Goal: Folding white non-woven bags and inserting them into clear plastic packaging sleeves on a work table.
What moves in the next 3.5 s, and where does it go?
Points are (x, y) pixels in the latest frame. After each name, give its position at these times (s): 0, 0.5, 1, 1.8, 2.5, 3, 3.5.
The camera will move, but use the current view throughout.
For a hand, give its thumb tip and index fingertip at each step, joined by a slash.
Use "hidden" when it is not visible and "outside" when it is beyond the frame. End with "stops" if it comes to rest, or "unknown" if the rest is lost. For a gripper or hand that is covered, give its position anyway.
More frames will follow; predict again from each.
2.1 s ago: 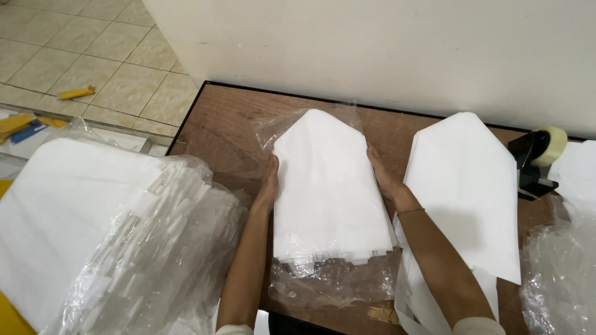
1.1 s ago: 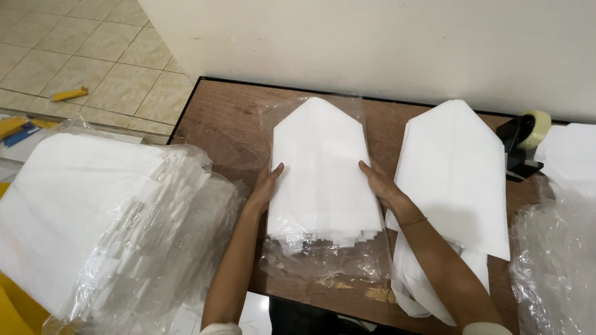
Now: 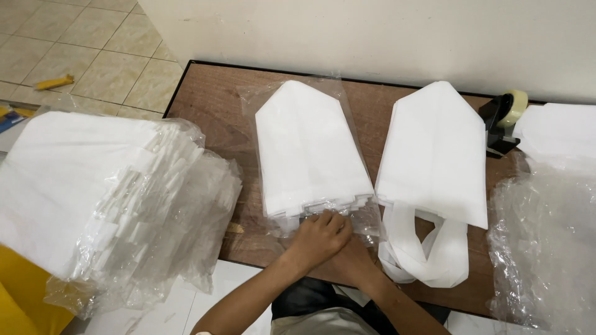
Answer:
clear plastic sleeve filled with white bags: (309, 160) (309, 157) (312, 156) (311, 153) (326, 151) stops
folded white non-woven bag: (434, 156) (434, 156) (434, 156) (434, 156) (448, 156) (456, 157) (469, 167)
left hand: (342, 225)/(343, 227) (342, 232)/(341, 233) (327, 231)/(335, 226) (347, 243)/(352, 221) (422, 196)/(410, 173) (428, 211)/(432, 180) (425, 189)/(437, 185)
right hand: (313, 279)/(312, 263) (292, 276)/(292, 267) (304, 250)/(306, 244) (350, 277)/(340, 258) (476, 198)/(505, 194) (518, 191)/(519, 186) (516, 253)/(537, 242)

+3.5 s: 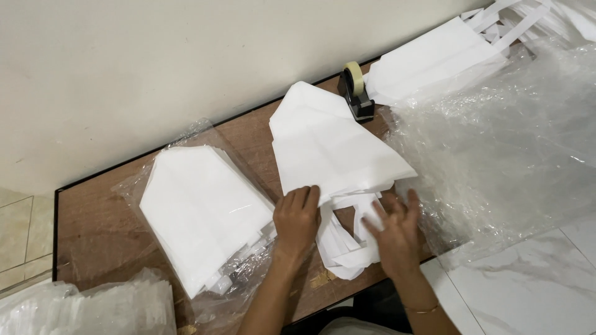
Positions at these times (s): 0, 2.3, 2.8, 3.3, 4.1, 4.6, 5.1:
clear plastic sleeve filled with white bags: (205, 219) (199, 235) (200, 234) (200, 234) (201, 232) (211, 229) (208, 240)
folded white non-woven bag: (335, 156) (356, 301) (318, 315) (308, 304) (286, 302) (283, 299) (249, 272)
left hand: (312, 196)/(318, 189) (244, 264)/(238, 274) (236, 269)/(246, 263) (239, 271)/(245, 264) (245, 241)/(257, 236) (271, 243)/(281, 240) (241, 285)/(249, 281)
right hand: (393, 216)/(412, 189) outside outside outside/(345, 327) outside/(325, 330) outside/(304, 327) (277, 318)/(276, 297)

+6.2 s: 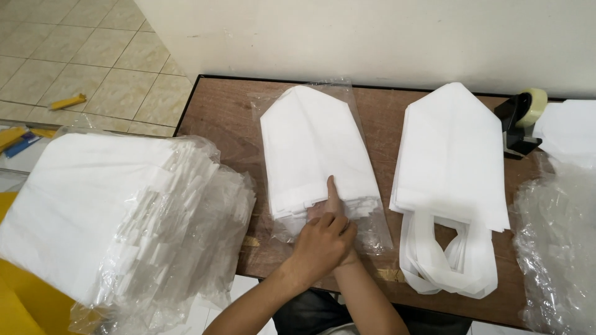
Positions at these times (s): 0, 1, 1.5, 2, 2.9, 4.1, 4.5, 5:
folded white non-woven bag: (452, 156) (452, 156) (452, 156) (452, 156) (452, 156) (474, 214) (487, 252) (430, 275)
left hand: (338, 229)/(349, 225) (335, 245)/(342, 243) (335, 245)/(342, 242) (337, 242)/(351, 223) (454, 201)/(430, 175) (472, 262)/(487, 266) (362, 263)/(385, 237) (341, 206)/(336, 210)
right hand: (335, 179)/(325, 195) (320, 231)/(317, 224) (318, 245)/(316, 238) (359, 281)/(352, 262) (514, 199)/(535, 186) (490, 255)/(488, 260) outside/(523, 319) unknown

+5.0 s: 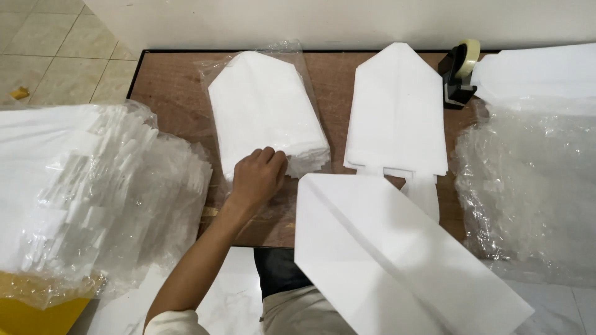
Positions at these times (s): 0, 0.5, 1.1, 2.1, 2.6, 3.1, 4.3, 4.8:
clear plastic sleeve filled with white bags: (264, 119) (267, 130) (268, 128) (269, 129) (269, 130) (268, 127) stops
folded white non-woven bag: (389, 230) (354, 253) (330, 246) (306, 237) (307, 220) (312, 212) (292, 179) (287, 150)
left hand: (283, 162)/(278, 166) (301, 176)/(294, 180) (300, 181)/(289, 183) (296, 169)/(307, 167) (283, 192)/(283, 197) (270, 208)/(270, 185) (259, 219)/(249, 199) (272, 183)/(274, 179)

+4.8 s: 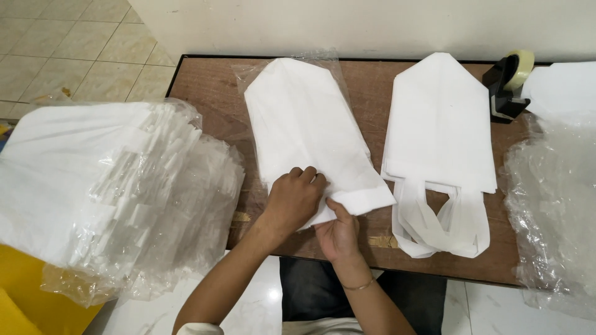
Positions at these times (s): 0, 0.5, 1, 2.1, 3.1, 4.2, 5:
clear plastic sleeve filled with white bags: (305, 132) (301, 124) (303, 129) (303, 121) (307, 120) (304, 126) (302, 128)
folded white non-woven bag: (321, 156) (304, 125) (314, 148) (312, 134) (312, 123) (299, 105) (299, 105)
left hand: (315, 189)/(316, 185) (320, 184)/(319, 172) (331, 208)/(325, 181) (308, 194)/(314, 188) (311, 196)/(312, 191) (310, 210)/(311, 205) (301, 210)/(303, 203)
right hand: (329, 196)/(329, 184) (318, 154)/(304, 164) (332, 210)/(329, 194) (327, 190)/(317, 169) (319, 200)/(322, 190) (313, 232)/(309, 212) (286, 214)/(280, 185)

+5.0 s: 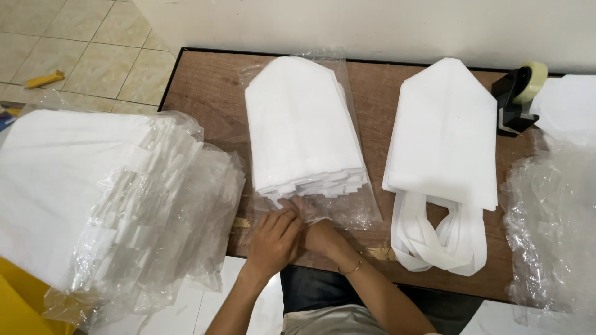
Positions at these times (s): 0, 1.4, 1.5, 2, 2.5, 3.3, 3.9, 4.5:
left hand: (299, 228)/(302, 221) (296, 229)/(300, 219) (299, 227)/(301, 219) (254, 88)/(236, 94) (263, 72)/(250, 86) (310, 212)/(293, 159) (337, 225)/(336, 220) (332, 218)/(334, 217)
right hand: (284, 223)/(278, 194) (319, 214)/(310, 197) (314, 222)/(310, 203) (369, 98)/(369, 96) (334, 62)/(345, 68) (352, 176)/(354, 145) (321, 212)/(321, 188) (313, 219)/(317, 204)

